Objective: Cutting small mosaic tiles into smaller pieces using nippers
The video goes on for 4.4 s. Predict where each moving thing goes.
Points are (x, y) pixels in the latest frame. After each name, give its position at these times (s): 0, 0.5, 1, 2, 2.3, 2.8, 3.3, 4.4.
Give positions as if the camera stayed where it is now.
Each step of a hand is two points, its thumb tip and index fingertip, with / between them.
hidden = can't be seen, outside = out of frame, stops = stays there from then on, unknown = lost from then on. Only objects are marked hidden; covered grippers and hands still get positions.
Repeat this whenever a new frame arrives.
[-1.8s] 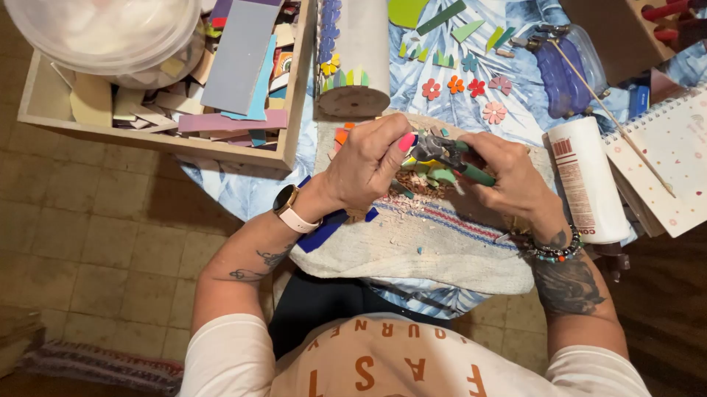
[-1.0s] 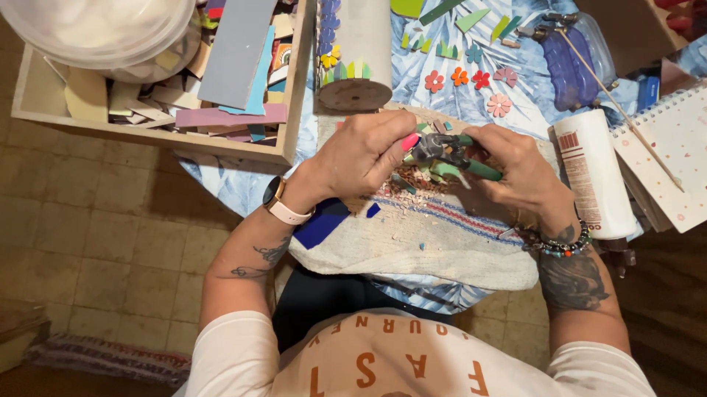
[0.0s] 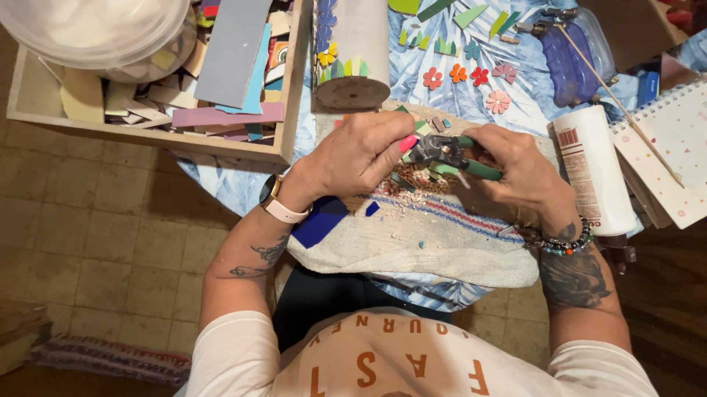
right hand: (464, 174)/(459, 142) (462, 168)/(460, 141) (462, 170)/(461, 141) (466, 167)/(459, 134) (459, 171)/(459, 139) (461, 167)/(461, 133) (462, 167)/(464, 131) (475, 163)/(470, 146)

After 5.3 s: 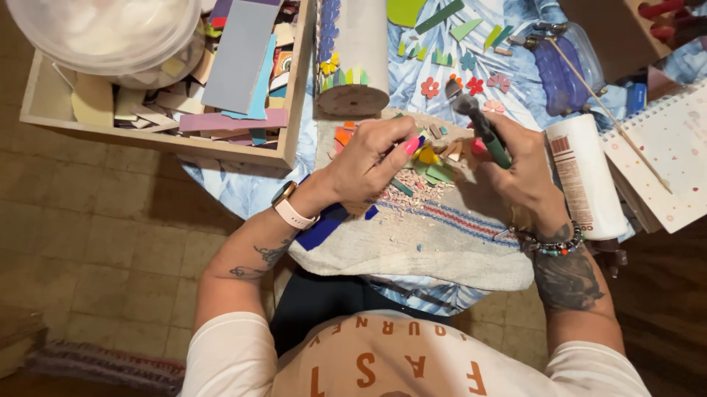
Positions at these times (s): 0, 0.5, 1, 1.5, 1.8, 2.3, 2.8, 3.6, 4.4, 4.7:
green-handled tile nippers: (481, 126) (495, 174) (464, 204) (468, 158) (450, 157) (446, 160) (447, 160) (447, 152) stops
small dark blue tile piece: (421, 141) (428, 154) (419, 142) (413, 141) (407, 147) (407, 149) (406, 151) hidden hidden hidden
left hand: (413, 145)/(412, 152) (424, 156)/(415, 165) (413, 135)/(411, 154) (407, 137)/(413, 140) (396, 142)/(416, 137) (400, 147)/(412, 144) (402, 143)/(410, 146) (404, 138)/(419, 132) stops
right hand: (476, 153)/(473, 124) (459, 197)/(450, 168) (456, 221)/(439, 183) (454, 190)/(444, 165) (468, 183)/(455, 150) (463, 182)/(453, 147) (462, 184)/(453, 155) (469, 176)/(458, 141) (469, 180)/(460, 147) (466, 175)/(462, 149)

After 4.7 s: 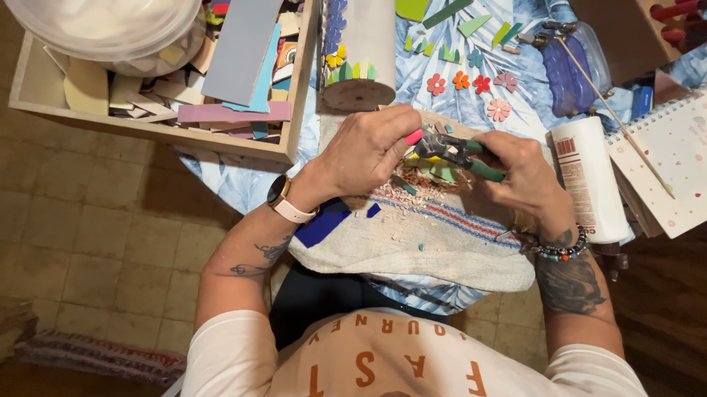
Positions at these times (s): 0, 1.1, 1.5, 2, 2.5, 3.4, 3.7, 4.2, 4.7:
green-handled tile nippers: (454, 150) (453, 152) (453, 151) (452, 149) (454, 150) (468, 132) (474, 128) (519, 127) (544, 189)
left hand: (409, 135)/(428, 131) (410, 137)/(429, 134) (408, 135)/(425, 132) (410, 136)/(427, 132) (413, 137)/(425, 138) (414, 124)/(414, 141) (420, 126)/(411, 145) (416, 169)/(420, 164) (408, 198)/(406, 187)
right hand: (471, 173)/(468, 147) (471, 176)/(463, 143) (467, 171)/(462, 147) (470, 173)/(465, 140) (470, 173)/(465, 140) (476, 159)/(475, 128) (477, 163)/(477, 129) (502, 152)/(500, 118) (502, 222)/(488, 199)

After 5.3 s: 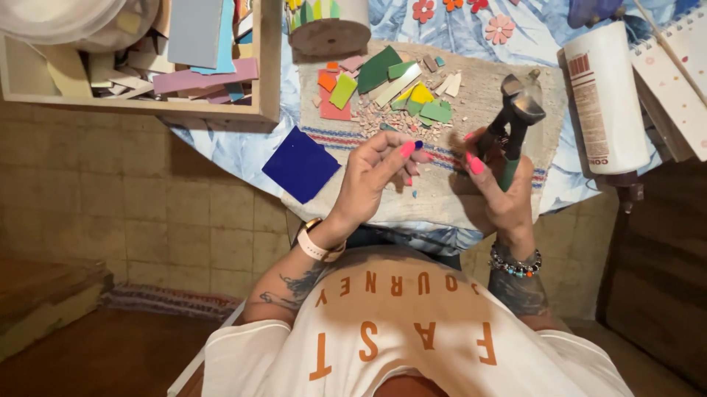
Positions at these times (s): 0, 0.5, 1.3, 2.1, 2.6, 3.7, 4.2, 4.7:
green-handled tile nippers: (511, 127) (508, 142) (480, 160) (448, 151) (432, 153) (430, 153) (431, 156) (435, 159)
small dark blue tile piece: (419, 144) (427, 156) (424, 171) (382, 150) (374, 145) hidden hidden hidden
left hand: (407, 147)/(413, 144) (417, 160)/(423, 158) (400, 167)/(423, 168) (371, 143)/(381, 151) (363, 138)/(370, 144) (361, 141)/(367, 146) (358, 145)/(368, 150) (361, 151)/(369, 154)
right hand: (475, 163)/(469, 145) (431, 170)/(452, 147) (420, 177)/(439, 159) (460, 177)/(460, 144) (456, 184)/(448, 144) (455, 181)/(443, 142) (453, 186)/(446, 153) (458, 186)/(446, 148)

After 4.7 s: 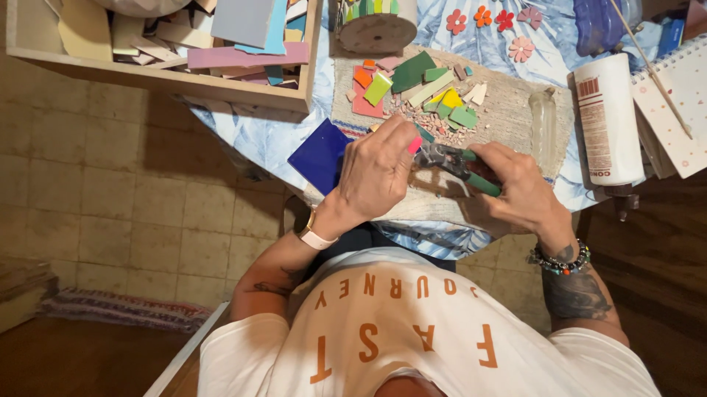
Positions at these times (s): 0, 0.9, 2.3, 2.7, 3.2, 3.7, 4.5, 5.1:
green-handled tile nippers: (455, 163) (455, 163) (456, 166) (457, 167) (456, 164) (458, 165) (468, 159) (538, 155)
left hand: (412, 144)/(413, 149) (414, 137)/(413, 148) (417, 145)/(418, 155) (415, 147)/(416, 156) (414, 141)/(421, 145) (410, 145)/(431, 140) (417, 147)/(434, 140) (514, 47)/(530, 24)
right hand: (476, 190)/(468, 153) (468, 191)/(458, 155) (469, 193)/(461, 162) (468, 193)/(458, 163) (470, 189)/(461, 155) (475, 189)/(465, 154) (470, 183)/(465, 155) (506, 175)/(505, 148)

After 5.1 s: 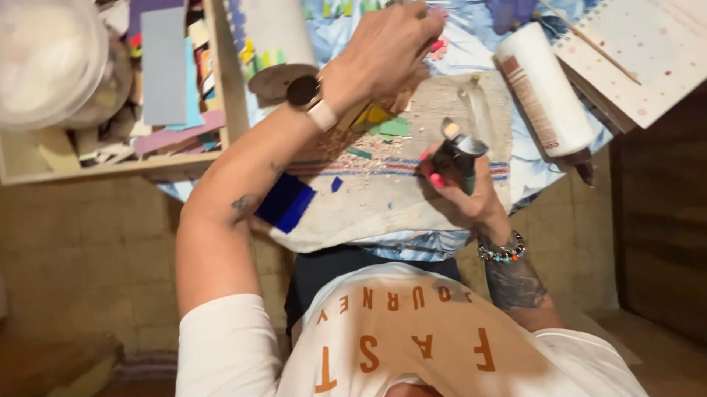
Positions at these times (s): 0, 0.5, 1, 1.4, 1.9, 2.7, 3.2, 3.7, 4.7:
green-handled tile nippers: (460, 154) (441, 165) (434, 173) (437, 171) (450, 147) (454, 152) (453, 147) (452, 150) (449, 153)
small dark blue tile shard: (336, 184) (336, 184) (336, 184) (336, 184) (336, 184) (334, 184) (340, 190) (317, 186) (319, 177)
left hand: (418, 60)/(424, 37) (439, 49)/(452, 43) (469, 30)/(451, 13) (384, 211)/(385, 185) (301, 200)/(291, 187) (339, 188)/(326, 179) (339, 193)/(339, 187) (311, 184)/(302, 161) (305, 181)/(303, 164)
right hand: (434, 180)/(430, 154) (423, 182)/(414, 166) (422, 193)/(411, 175) (422, 192)/(416, 180) (419, 182)/(416, 160) (425, 187)/(419, 160) stops

